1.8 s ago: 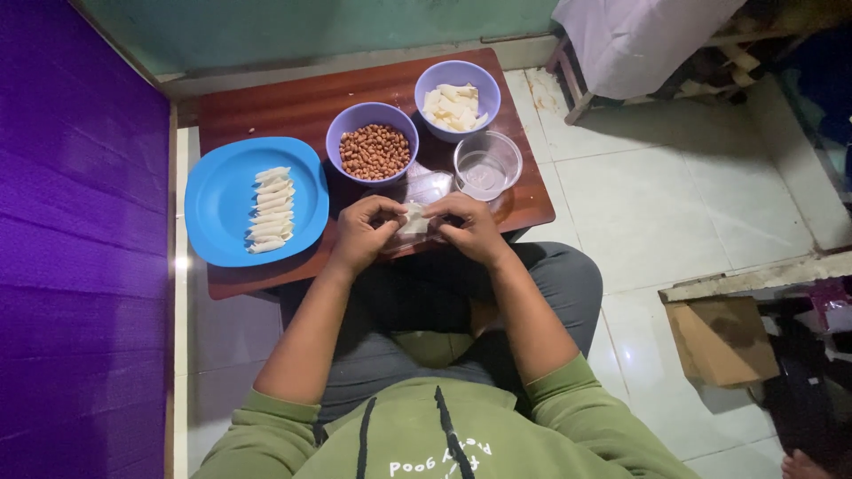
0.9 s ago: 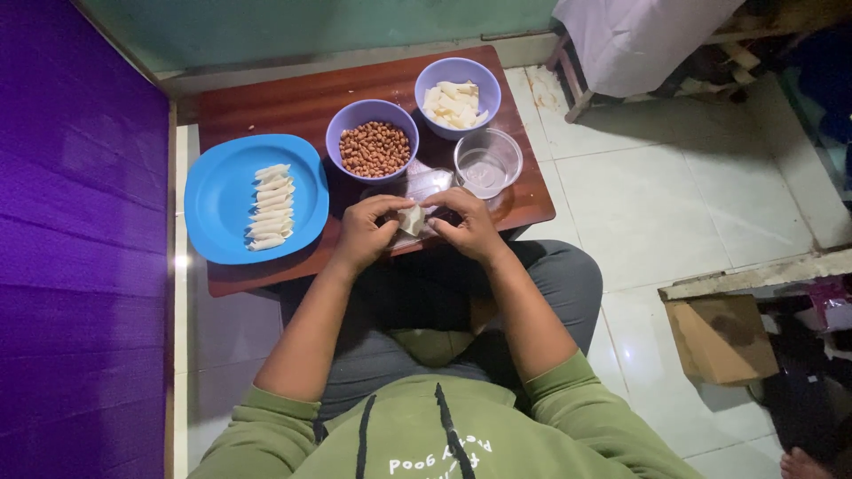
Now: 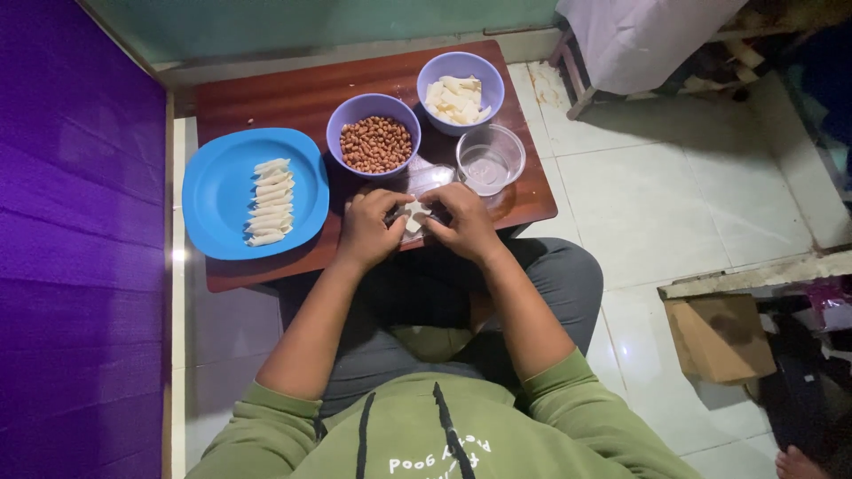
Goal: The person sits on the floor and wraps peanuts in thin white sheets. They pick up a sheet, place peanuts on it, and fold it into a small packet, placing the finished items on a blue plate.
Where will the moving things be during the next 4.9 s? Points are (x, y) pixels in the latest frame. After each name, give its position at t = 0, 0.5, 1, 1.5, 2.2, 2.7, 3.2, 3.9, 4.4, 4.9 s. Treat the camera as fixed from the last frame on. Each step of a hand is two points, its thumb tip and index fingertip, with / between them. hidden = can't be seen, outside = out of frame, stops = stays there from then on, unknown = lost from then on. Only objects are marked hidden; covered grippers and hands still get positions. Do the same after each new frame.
thin white wrapper sheet: (414, 217) (410, 214) (394, 210) stops
small pinch of peanuts: hidden hidden hidden hidden hidden hidden (377, 125) (380, 166) (402, 216) (412, 230)
left hand: (407, 221)/(414, 203) (404, 207)/(405, 202) (371, 156)/(376, 149) (363, 157)/(375, 150) (368, 155)/(371, 137) (366, 156)/(371, 149) (370, 153)/(373, 143) (374, 179)/(379, 169) (397, 223)/(398, 217) (404, 241)/(405, 220)
right hand: (425, 221)/(422, 200) (421, 209)/(423, 194) (383, 155)/(389, 153) (388, 153)/(388, 156) (385, 147)/(388, 149) (388, 148)/(391, 151) (382, 146)/(389, 146) (388, 171)/(379, 164) (407, 215)/(403, 211) (423, 222)/(420, 218)

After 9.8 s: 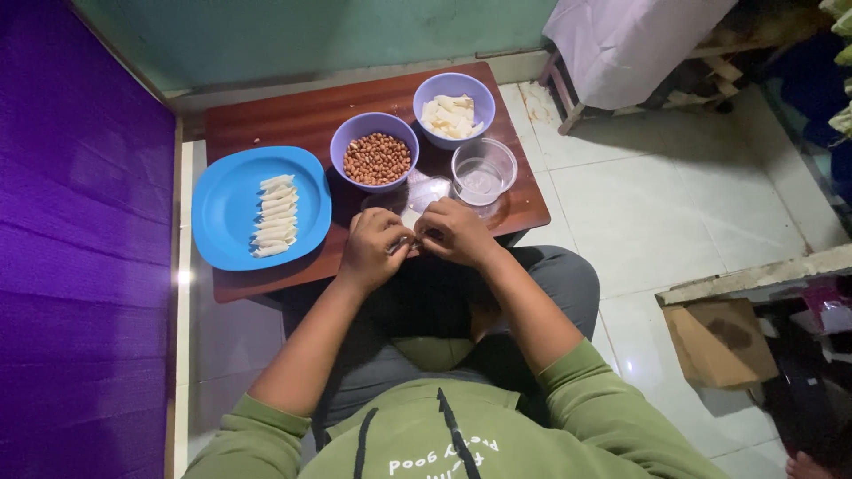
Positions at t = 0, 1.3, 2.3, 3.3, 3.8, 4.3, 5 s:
left hand: (409, 244)/(409, 239) (413, 238)/(409, 234) (415, 240)/(409, 236) (404, 221)/(405, 221) (404, 222)/(407, 228) (407, 226)/(408, 236) (412, 234)/(410, 240)

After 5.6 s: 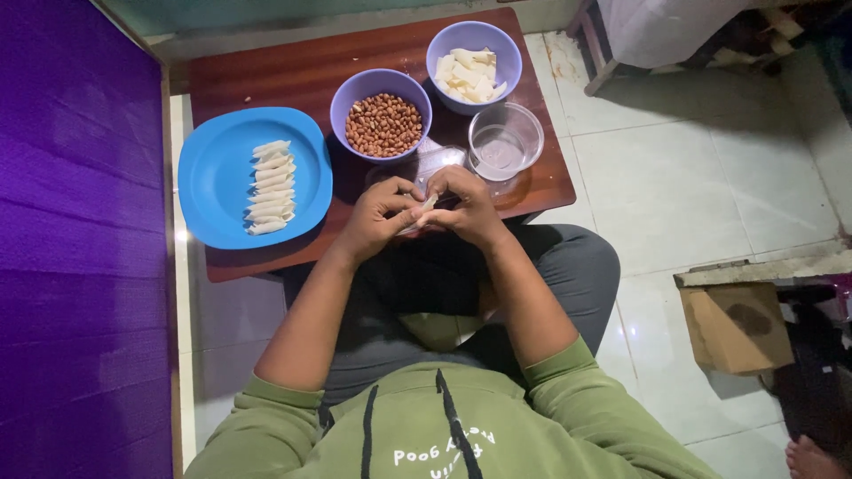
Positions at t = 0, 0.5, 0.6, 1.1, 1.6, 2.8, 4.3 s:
thin white wrapper sheet: (429, 204) (429, 206) (429, 206) (419, 191) (420, 186) (420, 186) (462, 178)
left hand: (424, 214)/(426, 217) (421, 214)/(423, 232) (422, 215)/(420, 233) (416, 196)/(417, 208) (418, 195)/(421, 198) (422, 199)/(415, 194) (462, 182)/(457, 175)
right hand: (415, 222)/(432, 201) (412, 235)/(426, 197) (412, 236)/(424, 195) (417, 197)/(423, 189) (420, 196)/(424, 194) (421, 197)/(427, 195) (477, 146)/(504, 141)

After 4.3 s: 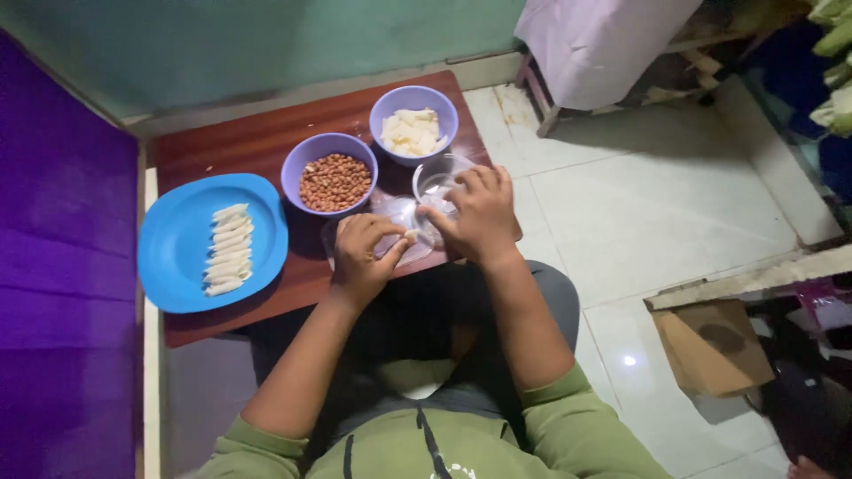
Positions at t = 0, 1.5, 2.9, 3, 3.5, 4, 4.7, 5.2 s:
right hand: (421, 205)/(447, 198) (412, 240)/(410, 226) (413, 246)/(410, 228) (414, 248)/(410, 225) (415, 247)/(409, 228) (415, 241)/(411, 229) (418, 241)/(415, 235) (422, 239)/(419, 235)

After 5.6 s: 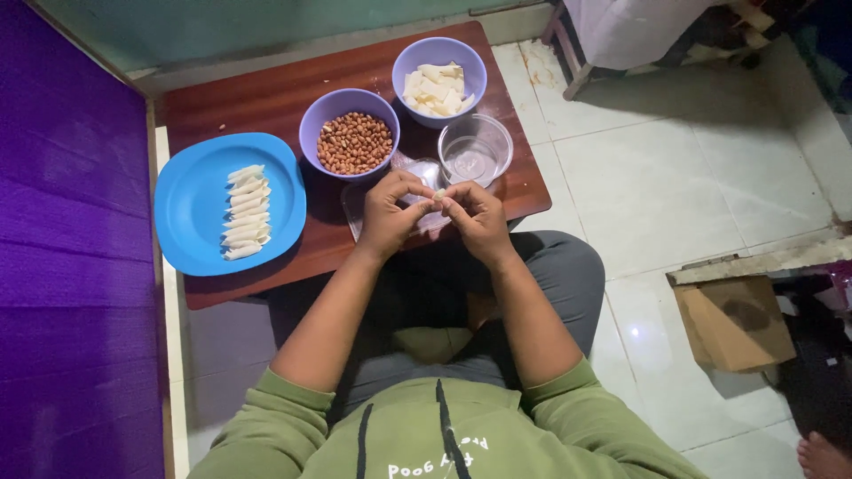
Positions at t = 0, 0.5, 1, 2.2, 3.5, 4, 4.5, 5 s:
right hand: (443, 200)/(440, 198) (441, 203)/(443, 195) (436, 205)/(445, 197) (447, 210)/(442, 191) (443, 220)/(434, 194) stops

